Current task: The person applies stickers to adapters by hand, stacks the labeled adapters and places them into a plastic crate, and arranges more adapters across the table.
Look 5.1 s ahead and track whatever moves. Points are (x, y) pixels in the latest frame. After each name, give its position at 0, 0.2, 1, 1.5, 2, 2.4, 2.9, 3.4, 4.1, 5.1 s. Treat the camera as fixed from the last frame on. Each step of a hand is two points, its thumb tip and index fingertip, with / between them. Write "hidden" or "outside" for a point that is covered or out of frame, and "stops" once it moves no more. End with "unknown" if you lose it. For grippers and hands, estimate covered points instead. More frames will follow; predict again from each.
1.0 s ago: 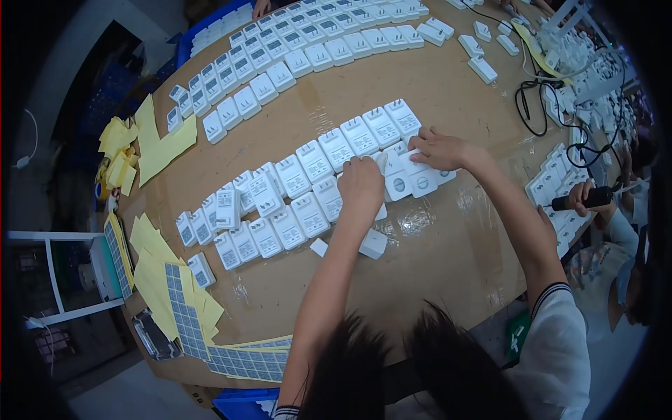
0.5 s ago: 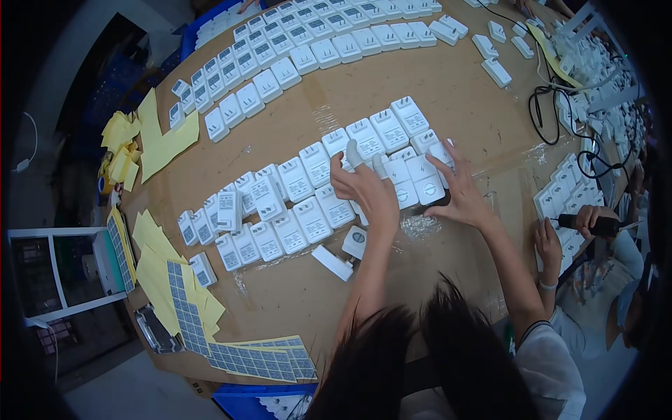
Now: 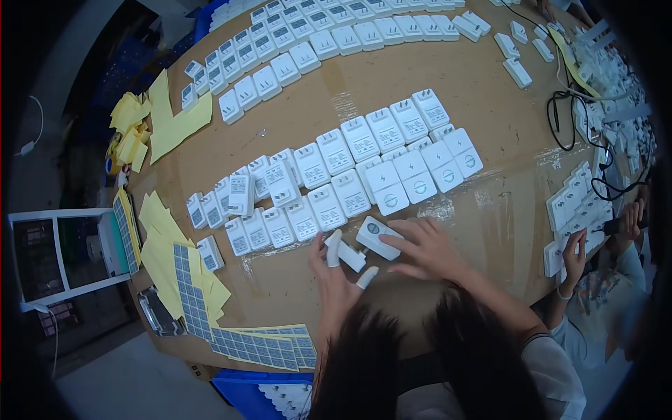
white plug adapter: (379, 237) (366, 250) (363, 258) (352, 229) (354, 214) (364, 210) stops
white plug adapter: (348, 253) (338, 256) (321, 283) (313, 277) (331, 231) (331, 226) (331, 220) (330, 215) stops
white plug adapter: (240, 193) (240, 193) (240, 193) (240, 193) (240, 193) (239, 195) (226, 244) (273, 240) (258, 245) (258, 245)
white plug adapter: (281, 183) (281, 183) (281, 183) (281, 183) (281, 183) (279, 182) (290, 215) (304, 225) (276, 241) (276, 241)
white plug adapter: (210, 253) (210, 253) (210, 253) (210, 253) (210, 253) (210, 253) (210, 253) (210, 253) (204, 269) (231, 250)
left hand: (370, 265)/(339, 235) (361, 265)/(336, 239) (316, 288)/(313, 288) (330, 284)/(295, 257) (320, 244)/(333, 230) (246, 208)/(222, 194) (240, 254)/(212, 240) (274, 264)/(281, 252) (210, 276)/(187, 267) (210, 224)/(188, 209)
right hand: (397, 268)/(384, 237) (375, 266)/(371, 243) (392, 271)/(383, 269) (362, 247)/(352, 233) (359, 262)/(336, 227) (274, 202)/(278, 162) (282, 228)/(264, 220) (322, 256)/(296, 256) (308, 264)/(286, 220) (217, 246)/(210, 241)

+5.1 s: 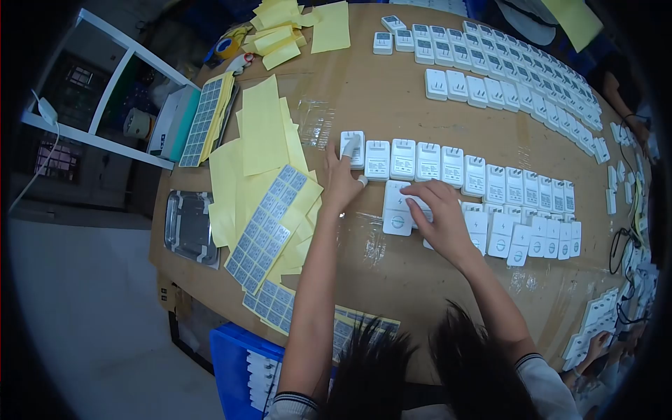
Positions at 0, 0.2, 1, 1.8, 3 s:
white plug adapter: (352, 149) (349, 154) (425, 232) (428, 216) (428, 216)
pair of white adapters: (575, 238) (575, 238) (575, 238) (573, 240) (532, 310)
left hand: (359, 171)/(349, 141) (358, 175)/(347, 152) (419, 214)/(420, 204) (516, 293)/(538, 245) (530, 323)/(545, 291)
right hand: (415, 204)/(410, 194) (422, 165)/(419, 156) (448, 253)/(449, 206) (582, 230)/(584, 224) (579, 268)/(583, 252)

